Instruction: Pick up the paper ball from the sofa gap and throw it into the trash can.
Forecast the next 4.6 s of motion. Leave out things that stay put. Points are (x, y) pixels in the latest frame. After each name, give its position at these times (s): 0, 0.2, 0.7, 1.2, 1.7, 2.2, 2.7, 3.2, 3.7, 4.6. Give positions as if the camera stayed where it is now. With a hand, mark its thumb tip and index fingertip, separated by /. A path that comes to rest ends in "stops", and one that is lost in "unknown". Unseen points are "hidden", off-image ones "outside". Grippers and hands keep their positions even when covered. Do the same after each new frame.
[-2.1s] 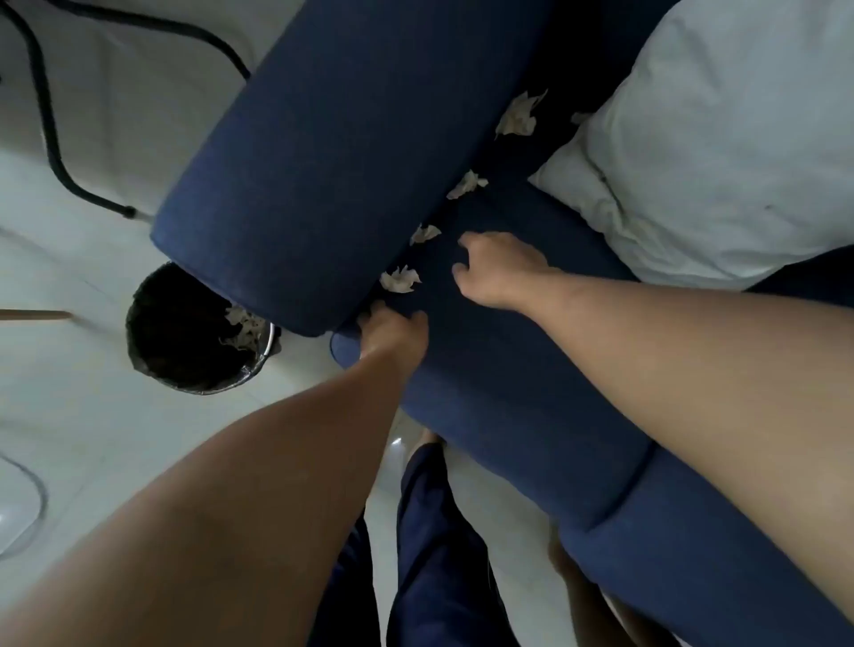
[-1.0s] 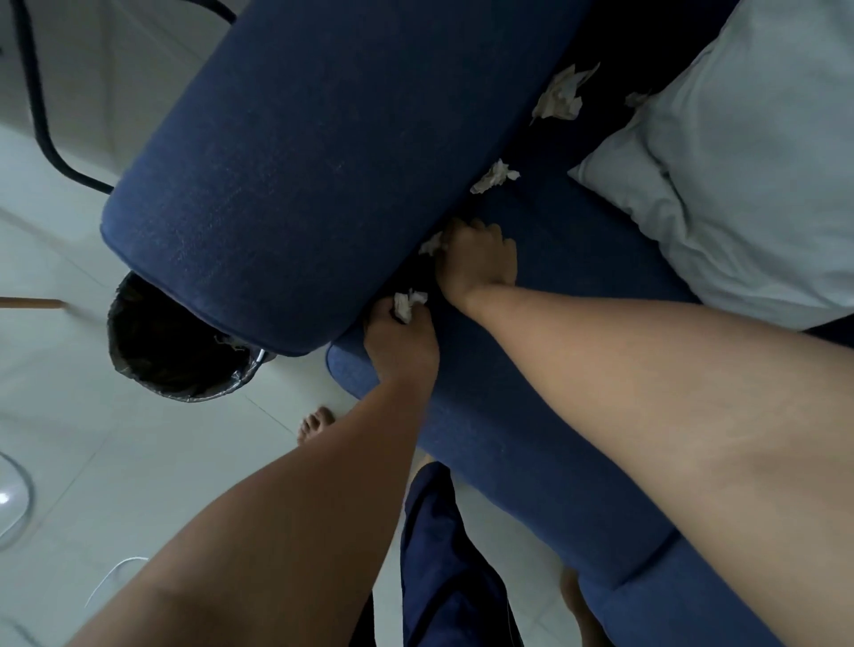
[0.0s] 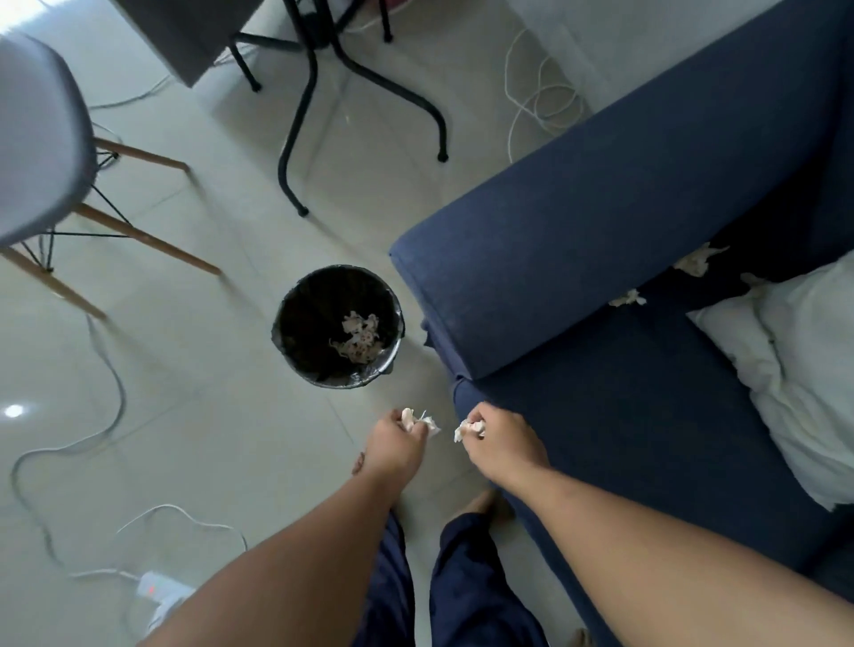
crumpled white paper ball: (418, 422) (356, 406) (293, 347) (285, 340) hidden hidden hidden hidden hidden hidden
crumpled white paper ball: (468, 430) (414, 427) (335, 331) (311, 307) hidden hidden hidden hidden hidden hidden
left hand: (424, 420)/(416, 425) (362, 409)/(356, 407) (294, 346)/(289, 342) (278, 348)/(261, 343) (289, 356)/(282, 350) (362, 374)/(349, 365) (529, 435)/(506, 423) (694, 484)/(655, 448) (672, 384)/(648, 375) (650, 292)/(612, 306)
right hand: (466, 425)/(471, 429) (412, 423)/(421, 429) (340, 324)/(345, 325) (316, 302)/(328, 304) (327, 317)/(339, 309) (422, 368)/(418, 372) (677, 483)/(664, 484) (851, 555)/(832, 556) (807, 423)/(791, 424) (707, 269)/(710, 257)

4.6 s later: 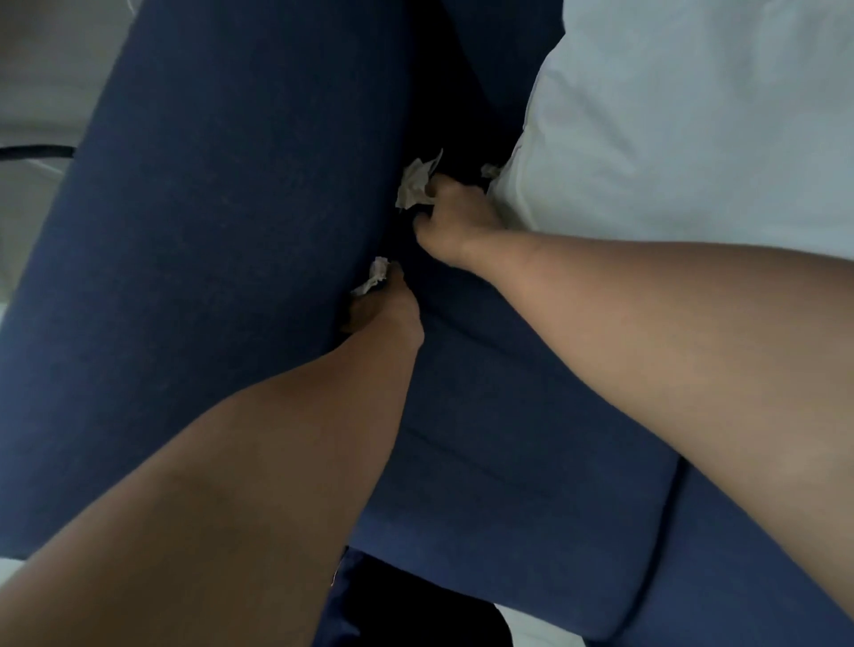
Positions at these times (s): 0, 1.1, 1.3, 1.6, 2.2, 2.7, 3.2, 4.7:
crumpled white paper ball: (374, 275) (388, 291) (399, 317) (380, 399) (190, 627) outside outside hidden
crumpled white paper ball: (416, 184) (418, 251) (430, 279) (416, 348) (255, 557) (113, 626) (23, 578) hidden
left hand: (400, 255)/(384, 285) (382, 291)/(386, 299) (393, 317)/(393, 324) (373, 401)/(369, 407) (188, 624)/(189, 640) outside outside (279, 595)/(272, 584)
right hand: (421, 208)/(425, 183) (427, 247)/(430, 252) (446, 278)/(449, 287) (428, 352)/(428, 351) (232, 584)/(246, 566) outside/(84, 643) outside (357, 562)/(369, 570)

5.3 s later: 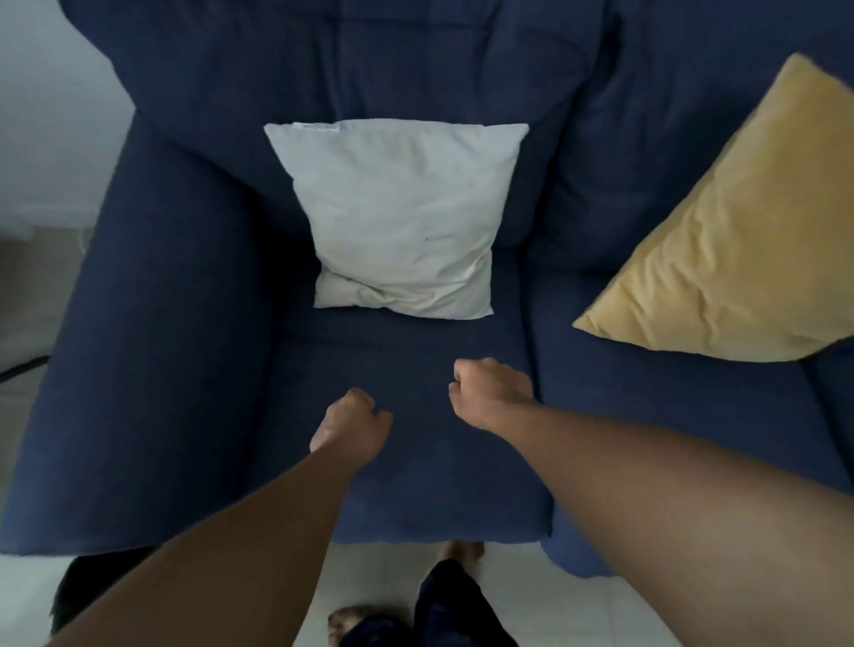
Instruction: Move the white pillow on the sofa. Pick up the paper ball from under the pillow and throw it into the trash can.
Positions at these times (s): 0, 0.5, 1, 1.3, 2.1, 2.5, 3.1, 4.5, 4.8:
white pillow: (400, 216) (400, 216) (406, 213) (406, 217) (406, 270) (402, 333) (397, 390) (403, 413) (403, 413)
left hand: (382, 411)/(370, 406) (401, 321)/(389, 311) (362, 171)/(353, 137) (372, 193)/(362, 138) (360, 282)/(350, 239) (371, 388)/(364, 304) (367, 477)/(367, 404) (340, 248)/(325, 256) (336, 249)/(334, 254)
right hand: (458, 377)/(466, 389) (484, 307)/(489, 312) (451, 167)/(467, 142) (441, 192)/(449, 150) (443, 277)/(464, 250) (447, 390)/(454, 317) (422, 473)/(432, 406) (394, 258)/(397, 263) (383, 249)/(387, 251)

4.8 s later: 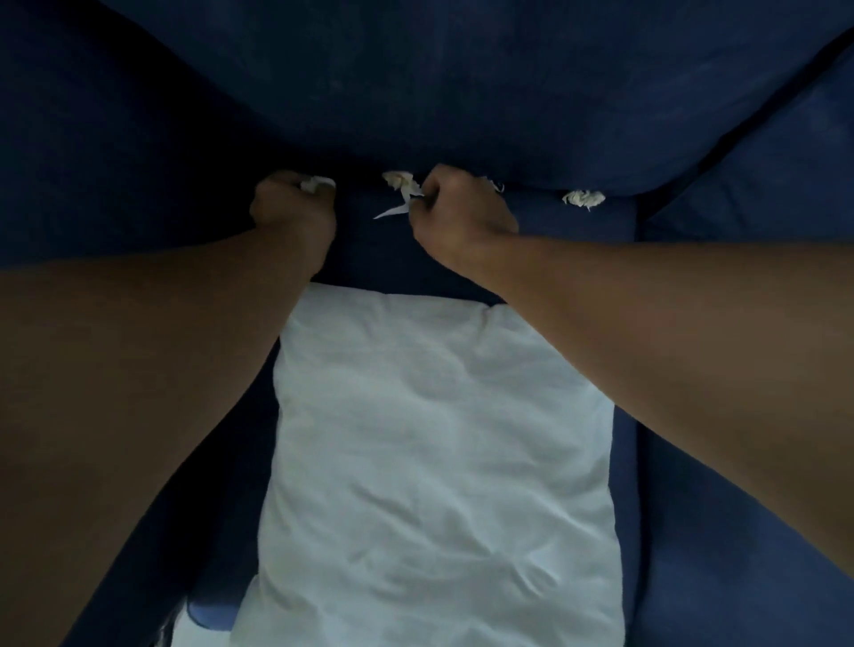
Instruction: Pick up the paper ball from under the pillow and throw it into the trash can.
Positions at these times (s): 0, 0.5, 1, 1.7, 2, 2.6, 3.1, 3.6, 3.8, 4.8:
crumpled white paper ball: (316, 184) (311, 233) (308, 229) (226, 338) (122, 505) hidden hidden outside outside hidden
crumpled white paper ball: (402, 185) (394, 178) (402, 203) (441, 286) (400, 325) (131, 582) outside outside outside hidden
left hand: (326, 183)/(321, 190) (338, 233)/(332, 222) (334, 230)/(323, 216) (271, 298)/(263, 280) (206, 393)/(201, 366) outside outside outside outside outside
right hand: (416, 196)/(421, 197) (399, 177)/(402, 194) (417, 203)/(425, 210) (473, 291)/(482, 292) (425, 336)/(441, 331) (127, 635)/(171, 604) outside outside outside outside

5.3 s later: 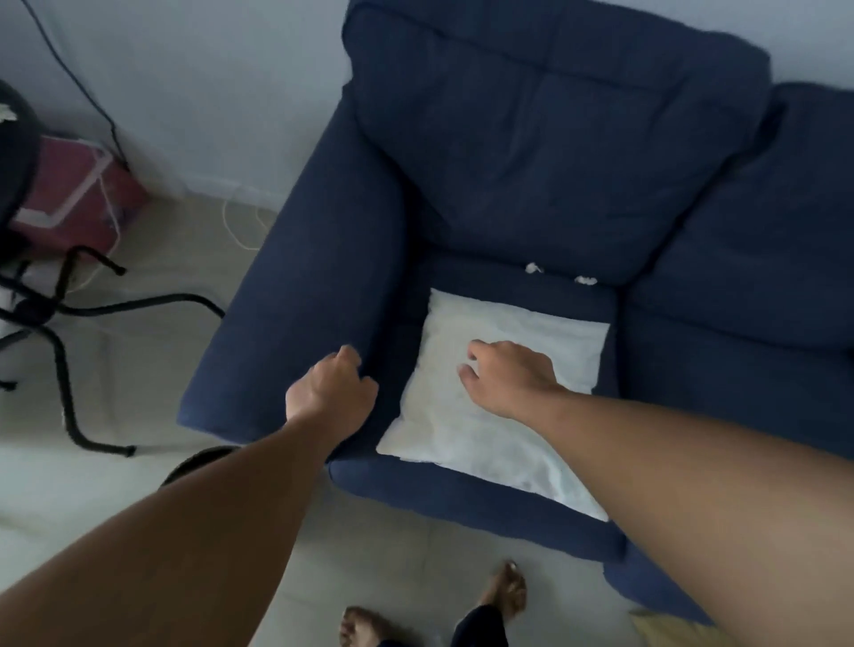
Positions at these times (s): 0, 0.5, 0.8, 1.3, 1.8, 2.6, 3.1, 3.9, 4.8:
crumpled white paper ball: (532, 268) (532, 268) (532, 268) (532, 268) (532, 268) (550, 272) (536, 276) (528, 281) (375, 358)
crumpled white paper ball: (586, 280) (586, 280) (586, 280) (586, 280) (586, 280) (594, 283) (566, 283) (583, 293) (433, 320)
left hand: (364, 371)/(357, 358) (521, 328)/(511, 313) (562, 312)/(550, 301) (542, 286)/(535, 280) (544, 275)/(529, 270) (559, 274)/(552, 274) (542, 275)/(534, 274) (526, 280)/(522, 276) (363, 352)/(360, 356)
right hand: (465, 359)/(477, 362) (623, 333)/(626, 342) (656, 326)/(659, 338) (622, 296)/(626, 308) (603, 288)/(604, 300) (596, 279)/(600, 288) (569, 278)/(571, 284) (590, 288)/(596, 293) (435, 318)/(443, 320)

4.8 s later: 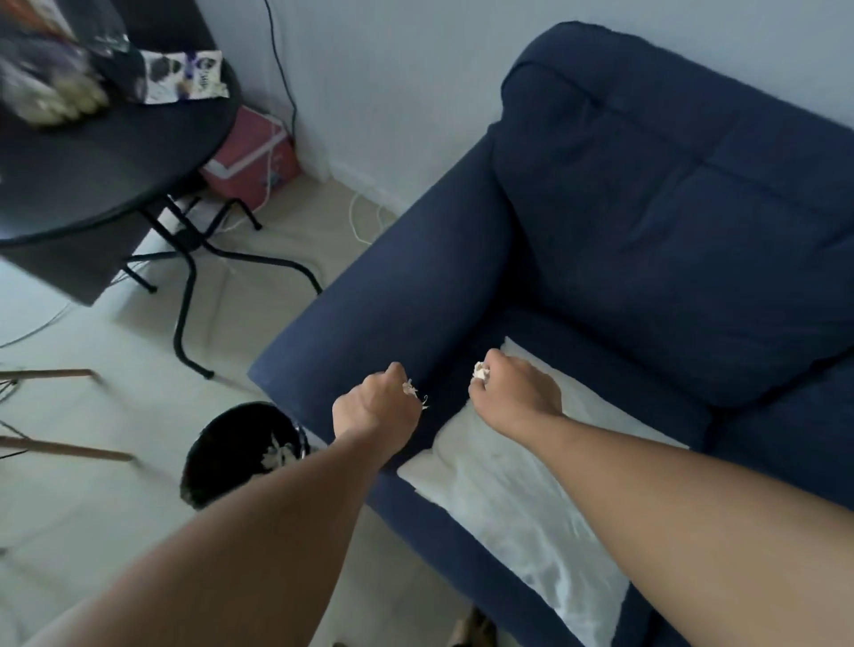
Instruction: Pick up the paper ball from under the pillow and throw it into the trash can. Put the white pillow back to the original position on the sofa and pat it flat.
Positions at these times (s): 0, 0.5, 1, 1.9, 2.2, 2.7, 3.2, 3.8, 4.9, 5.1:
white pillow: (534, 487) (534, 487) (534, 487) (534, 487) (534, 487) (534, 487) (534, 487) (524, 470) (585, 394) (615, 354)
crumpled white paper ball: (411, 390) (196, 452) (146, 477) hidden hidden hidden hidden hidden hidden hidden
crumpled white paper ball: (480, 372) (263, 409) (180, 435) hidden hidden hidden hidden hidden hidden hidden
left hand: (401, 381)/(398, 382) (188, 453)/(189, 448) (127, 474)/(114, 472) (120, 483)/(109, 471) (177, 455)/(172, 444) (405, 443)/(401, 428) (518, 438)/(507, 421) (510, 413)/(482, 394) (543, 308)/(531, 329) (547, 256)/(547, 282)
right hand: (481, 372)/(489, 377) (266, 404)/(277, 409) (181, 435)/(195, 429) (155, 464)/(185, 441) (230, 433)/(262, 431) (530, 457)/(536, 461) (666, 524)/(657, 521) (573, 476)/(618, 479) (710, 403)/(689, 415) (770, 402)/(752, 385)

